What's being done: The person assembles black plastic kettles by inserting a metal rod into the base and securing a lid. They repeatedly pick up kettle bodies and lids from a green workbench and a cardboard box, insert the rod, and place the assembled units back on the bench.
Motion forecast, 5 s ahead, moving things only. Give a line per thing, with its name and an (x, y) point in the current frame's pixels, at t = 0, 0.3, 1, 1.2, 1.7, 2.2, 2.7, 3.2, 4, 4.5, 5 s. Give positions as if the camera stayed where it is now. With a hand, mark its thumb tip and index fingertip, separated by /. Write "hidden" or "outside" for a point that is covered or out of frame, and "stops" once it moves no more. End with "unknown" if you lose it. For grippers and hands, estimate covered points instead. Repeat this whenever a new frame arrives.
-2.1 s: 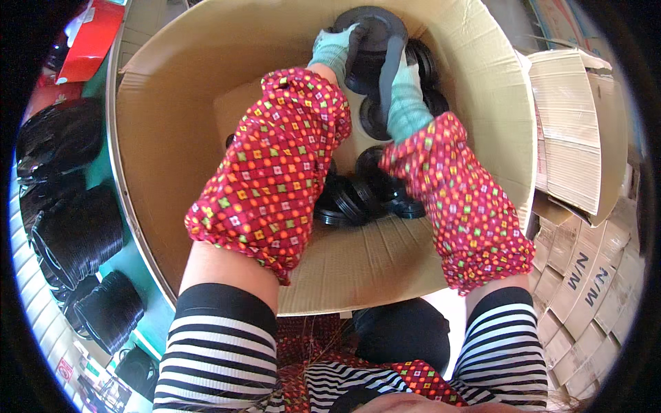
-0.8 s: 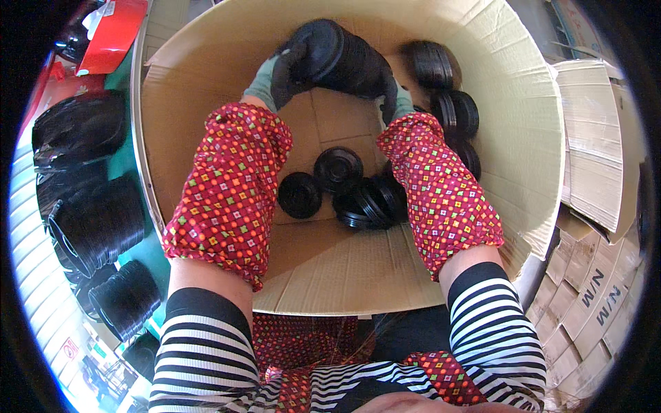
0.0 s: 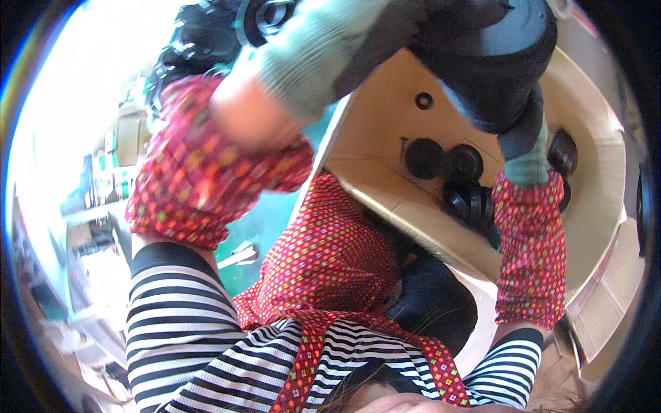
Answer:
tall stack of black plastic lids: (491, 57) (263, 98) (219, 173) (206, 180) (207, 188) stops
round black plastic lid: hidden hidden hidden hidden hidden hidden hidden (177, 167) (192, 364) (270, 371) (299, 400)
glossy black kettle body: hidden hidden (150, 163) (150, 163) (156, 166) (158, 291) (220, 340) (201, 284) (199, 333) (213, 341) (218, 372)
left hand: (456, 18)/outside (144, 135)/(134, 101) (176, 164)/(166, 143) (152, 160)/(130, 164) (171, 166)/(157, 163) (188, 302)/(171, 296) (222, 332)/(241, 304) (231, 335)/(250, 313) (235, 329)/(250, 306) (220, 302)/(199, 289) (221, 346)/(192, 314)
right hand: (519, 86)/(511, 69) (348, 76)/(322, 87) (193, 194)/(173, 156) (204, 220)/(179, 188) (200, 223)/(176, 195) (149, 287)/(163, 243) (213, 352)/(221, 304) (180, 178)/(154, 144) (202, 374)/(173, 333) (241, 375)/(256, 313) (250, 394)/(265, 318)

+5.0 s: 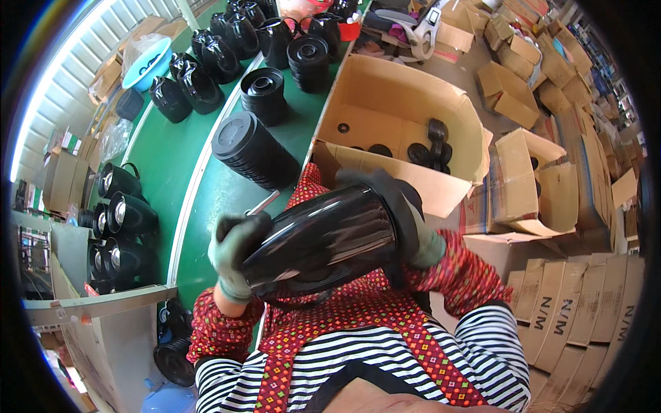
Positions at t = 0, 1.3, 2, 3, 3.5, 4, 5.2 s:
round black plastic lid: (398, 219) (362, 221) (386, 194) (347, 214) hidden hidden (356, 234)
glossy black kettle body: (322, 243) (311, 241) (354, 223) (362, 234) stops
metal T-handle socket wrench: (264, 203) (264, 203) (264, 203) (330, 186) (348, 195) (364, 203) (346, 210)
left hand: (294, 258)/(262, 221) (297, 232)/(313, 215) (341, 279)/(351, 246) (315, 209)/(325, 165) (403, 215)/(412, 190) (338, 212)/(343, 225) (337, 203)/(343, 179)
right hand: (380, 174)/(340, 182) (364, 266)/(352, 200) (368, 169)/(359, 170) (337, 181)/(319, 157) (348, 180)/(334, 172) (361, 210)/(356, 194) (349, 213)/(353, 179)

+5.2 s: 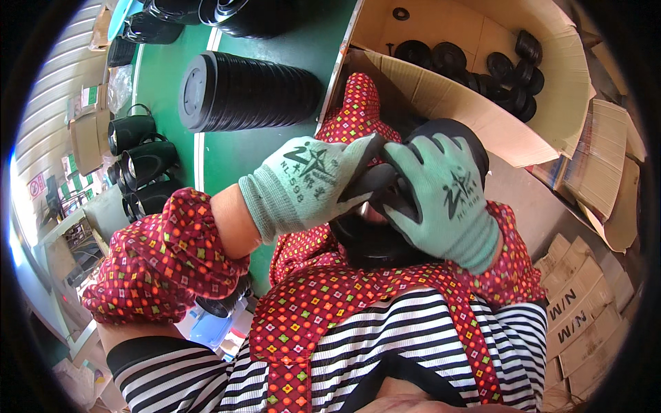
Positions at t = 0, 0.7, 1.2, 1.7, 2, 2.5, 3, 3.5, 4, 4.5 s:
round black plastic lid: (377, 235) (377, 235) (377, 235) (377, 235) (377, 235) (377, 235) (377, 235) (377, 235) (386, 149) hidden
glossy black kettle body: (377, 246) (377, 246) (377, 246) (377, 246) (377, 246) (377, 246) (377, 246) (377, 246) (375, 222) (223, 239)
metal T-handle socket wrench: (372, 201) (396, 202) (389, 197) (372, 197) (358, 183) (351, 197) (340, 199) (429, 169) (468, 179) (319, 158)
left hand: (361, 184)/(378, 138) (366, 211)/(384, 171) (357, 221)/(360, 195) (472, 229)/(473, 194) (460, 212)/(462, 185) (456, 253)/(471, 219) (333, 311)/(372, 284) (350, 260)/(332, 184) (371, 194)/(347, 135) (229, 267)/(230, 247)
right hand: (376, 204)/(392, 149) (413, 198)/(411, 178) (302, 129)/(266, 162) (299, 146)/(275, 159) (309, 170)/(289, 175) (315, 190)/(295, 189) (353, 164)/(342, 144) (425, 198)/(425, 127) (467, 162)/(435, 132) (317, 154)/(307, 156)

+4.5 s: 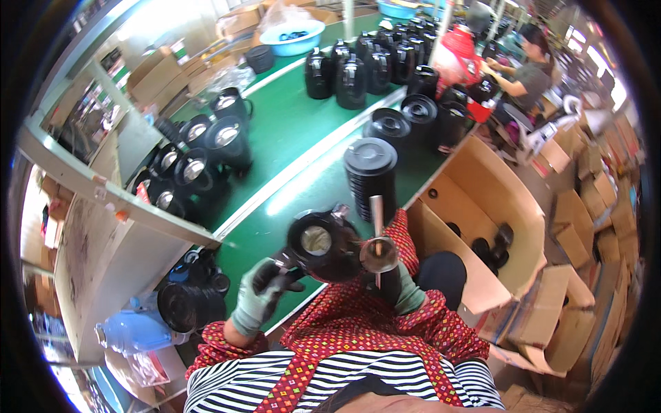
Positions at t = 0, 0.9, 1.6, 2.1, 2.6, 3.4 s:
glossy black kettle body: (325, 246) (314, 102) (314, 102) (314, 102) (314, 102) hidden
metal T-handle socket wrench: (378, 248) (322, 219) (321, 222) (320, 219) (324, 212) (331, 198)
bunch of three black kettle bodies: (220, 129) (220, 129) (223, 132) (223, 127) (218, 132) (241, 271)
left hand: (284, 277)/(288, 264) (307, 112)/(287, 98) (217, 133)/(217, 123) (223, 123)/(219, 114) (188, 111)/(191, 93) (248, 273)/(238, 257)
right hand: (375, 246)/(362, 245) (340, 243)/(336, 217) (336, 241)/(334, 218) (334, 236)/(334, 216) (339, 225)/(335, 207) (337, 213)/(332, 200)

